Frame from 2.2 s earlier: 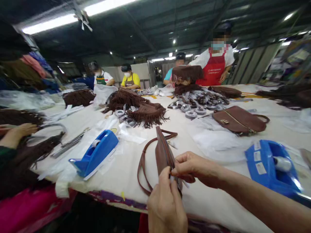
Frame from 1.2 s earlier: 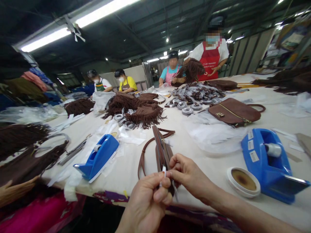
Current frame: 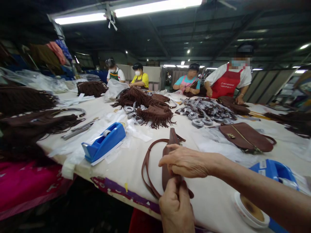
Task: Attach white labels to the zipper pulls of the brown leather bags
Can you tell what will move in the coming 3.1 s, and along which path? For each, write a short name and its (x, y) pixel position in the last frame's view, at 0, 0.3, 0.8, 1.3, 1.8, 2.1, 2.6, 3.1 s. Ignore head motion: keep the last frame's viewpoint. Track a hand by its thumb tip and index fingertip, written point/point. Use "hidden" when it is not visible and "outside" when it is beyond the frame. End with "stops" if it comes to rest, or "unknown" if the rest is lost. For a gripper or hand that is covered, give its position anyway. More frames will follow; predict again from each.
small white label: hidden hidden hidden hidden (177, 175) (177, 177) (177, 178) (176, 183)
left hand: (187, 179)/(188, 182) (188, 181)/(187, 182) (188, 181)/(189, 182) (188, 181)/(187, 181) (177, 177)/(181, 184) (176, 177)/(177, 183) (176, 182)/(179, 182) (173, 179)/(181, 186)
right hand: (171, 168)/(168, 180) (174, 165)/(160, 170) (177, 169)/(162, 174) (182, 169)/(163, 172) (181, 167)/(165, 162) (186, 175)/(180, 169) (186, 199)/(181, 183) (187, 178)/(177, 172)

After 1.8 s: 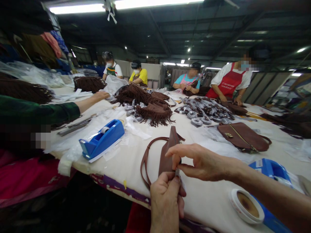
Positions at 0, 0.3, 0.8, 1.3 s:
small white label: (177, 173) (177, 175) (177, 176) (176, 181)
right hand: (182, 165)/(166, 160) (187, 173)/(181, 167) (186, 196)/(182, 181) (188, 176)/(178, 171)

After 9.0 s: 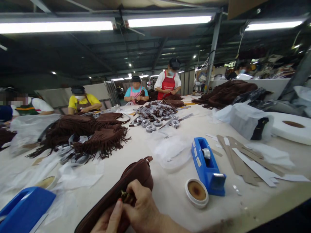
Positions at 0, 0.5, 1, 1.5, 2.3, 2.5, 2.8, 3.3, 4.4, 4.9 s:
brown leather bag with gold clasp: (121, 194) (123, 193) (124, 191) (118, 198) stops
small white label: hidden hidden (174, 154) (147, 214) (136, 214) (137, 213) (136, 211) (131, 204) (130, 198) (129, 200)
right hand: (123, 208)/(127, 202) (174, 155)/(175, 152) (174, 152)/(175, 152) (144, 212)/(153, 208) (133, 215)/(141, 211) (132, 213)/(141, 209) (132, 208)/(138, 208) (131, 195)/(132, 198) (129, 189)/(131, 189) (127, 191)/(128, 190)

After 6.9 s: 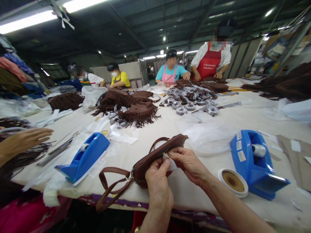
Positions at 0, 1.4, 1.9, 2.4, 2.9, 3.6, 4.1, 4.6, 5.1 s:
brown leather bag with gold clasp: (158, 159) (159, 161) (159, 161) (159, 161) (155, 161) (153, 161) (151, 160) (151, 165) (146, 166)
small white label: (170, 162) (170, 167) (170, 167) (170, 167) (160, 162) (157, 163) (156, 163) stops
right hand: (168, 154)/(171, 157) (168, 158)/(169, 159) (166, 158)/(168, 160) (166, 159)/(167, 160) (223, 175)/(221, 172) (275, 165)/(277, 170) (270, 192)/(267, 197) (188, 193)/(187, 199) (157, 160)/(163, 168)

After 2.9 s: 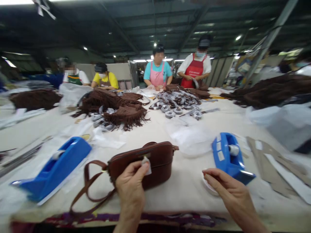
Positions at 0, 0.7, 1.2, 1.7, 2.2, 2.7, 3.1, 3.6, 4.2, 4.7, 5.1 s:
brown leather bag with gold clasp: (142, 166) (139, 165) (138, 165) (137, 170) (132, 172) (133, 171) (133, 171) (134, 171) (137, 170) stops
small white label: (147, 166) (144, 167) (143, 167) (141, 168) (140, 168) (140, 166) (139, 169) (139, 171) (141, 168) (145, 169) (147, 171)
right hand: (205, 174)/(203, 172) (243, 162)/(245, 166) (241, 185)/(239, 190) (173, 195)/(173, 202) (143, 164)/(149, 171) (143, 162)/(150, 169) (142, 162)/(150, 168) (143, 161)/(150, 167) (152, 160)/(150, 163) (147, 162)/(150, 162) (143, 165)/(152, 160)

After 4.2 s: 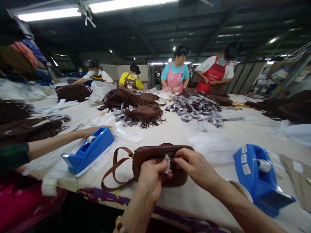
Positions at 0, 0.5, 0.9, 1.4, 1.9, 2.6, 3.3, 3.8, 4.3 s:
left hand: (170, 161)/(169, 160) (169, 162)/(169, 161) (172, 164)/(168, 160) (171, 164)/(166, 163) (169, 166)/(167, 164) (167, 166)/(168, 164) (168, 168)/(170, 165) (167, 160)/(164, 162) (170, 161)/(169, 162)
right hand: (177, 158)/(175, 161) (171, 159)/(173, 160) (169, 161)/(176, 159) (167, 163)/(175, 159) (172, 169)/(168, 167) (166, 165)/(163, 167) (171, 164)/(172, 170) (170, 162)/(170, 162) (174, 171)/(172, 168)

